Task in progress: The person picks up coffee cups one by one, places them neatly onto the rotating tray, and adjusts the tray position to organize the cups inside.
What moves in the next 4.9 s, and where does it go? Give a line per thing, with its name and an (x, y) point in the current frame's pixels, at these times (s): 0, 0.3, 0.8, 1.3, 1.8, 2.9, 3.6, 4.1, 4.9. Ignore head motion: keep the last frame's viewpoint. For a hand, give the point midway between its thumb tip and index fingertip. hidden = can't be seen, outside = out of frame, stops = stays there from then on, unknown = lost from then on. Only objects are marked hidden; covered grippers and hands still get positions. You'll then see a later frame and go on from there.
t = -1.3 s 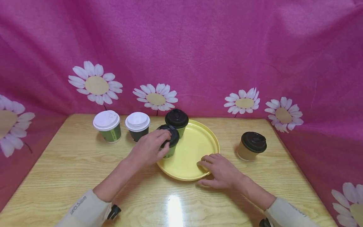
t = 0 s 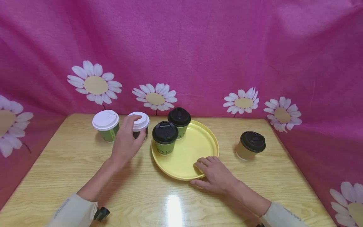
black cup with white lid: (138, 127) (138, 127) (138, 127) (138, 127) (138, 127) (138, 126) (133, 130) (132, 136) (140, 144)
left hand: (147, 124) (136, 123) (133, 129) (135, 131) (137, 128) (141, 126) (136, 130) (134, 136) (142, 144)

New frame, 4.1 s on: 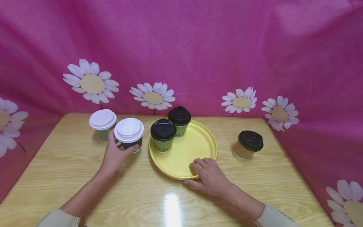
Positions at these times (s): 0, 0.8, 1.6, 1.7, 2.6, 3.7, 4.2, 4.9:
black cup with white lid: (130, 135) (137, 144) (160, 148) (161, 148) (174, 152) (178, 153) stops
left hand: (132, 135) (140, 143) (161, 147) (162, 148) (175, 152) (177, 152) stops

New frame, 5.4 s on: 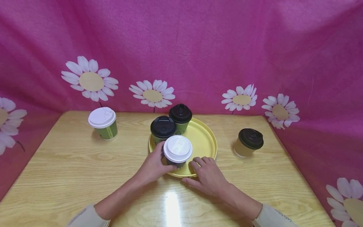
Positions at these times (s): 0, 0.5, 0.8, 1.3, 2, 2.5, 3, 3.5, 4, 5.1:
left hand: (175, 152) (164, 146) (178, 148) (187, 153) (185, 152) (183, 151) (182, 151) (181, 151) (179, 151) (178, 151)
right hand: (190, 172) (189, 172) (190, 172) (190, 172) (189, 172) (188, 173) (188, 170) (193, 165) (198, 162) (201, 163)

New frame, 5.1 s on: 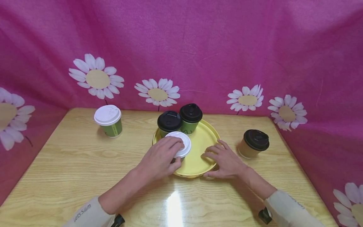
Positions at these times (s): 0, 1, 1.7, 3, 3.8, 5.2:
green cup with black lid: (191, 119) (194, 120) (196, 120) (201, 122) (202, 124) (205, 125)
green cup with black lid: (170, 125) (171, 122) (173, 121) (177, 119) (179, 119) (183, 119)
black cup with white lid: (178, 149) (175, 146) (173, 143) (170, 140) (170, 138) (168, 134)
left hand: (182, 150) (182, 148) (178, 146) (173, 141) (172, 139) (120, 116)
right hand: (204, 163) (201, 166) (198, 167) (192, 169) (191, 171) (189, 170)

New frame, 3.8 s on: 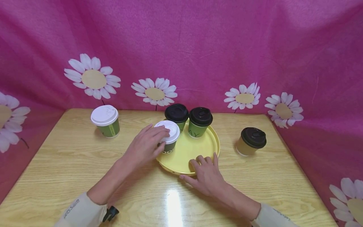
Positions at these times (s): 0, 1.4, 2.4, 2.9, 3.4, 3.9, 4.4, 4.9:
green cup with white lid: (106, 121) (106, 121) (106, 121) (106, 121) (107, 121) (110, 126) (121, 132) (140, 138)
left hand: (170, 138) (117, 116) (103, 125) (110, 123) (111, 121) (112, 125) (125, 131) (142, 138)

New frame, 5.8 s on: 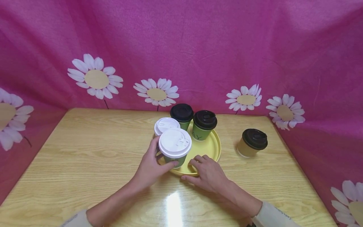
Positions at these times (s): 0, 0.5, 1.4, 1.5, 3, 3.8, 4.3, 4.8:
green cup with white lid: (175, 148) (181, 150) stops
left hand: (174, 147) (180, 149) (181, 149) (181, 149) (176, 153) (189, 150) stops

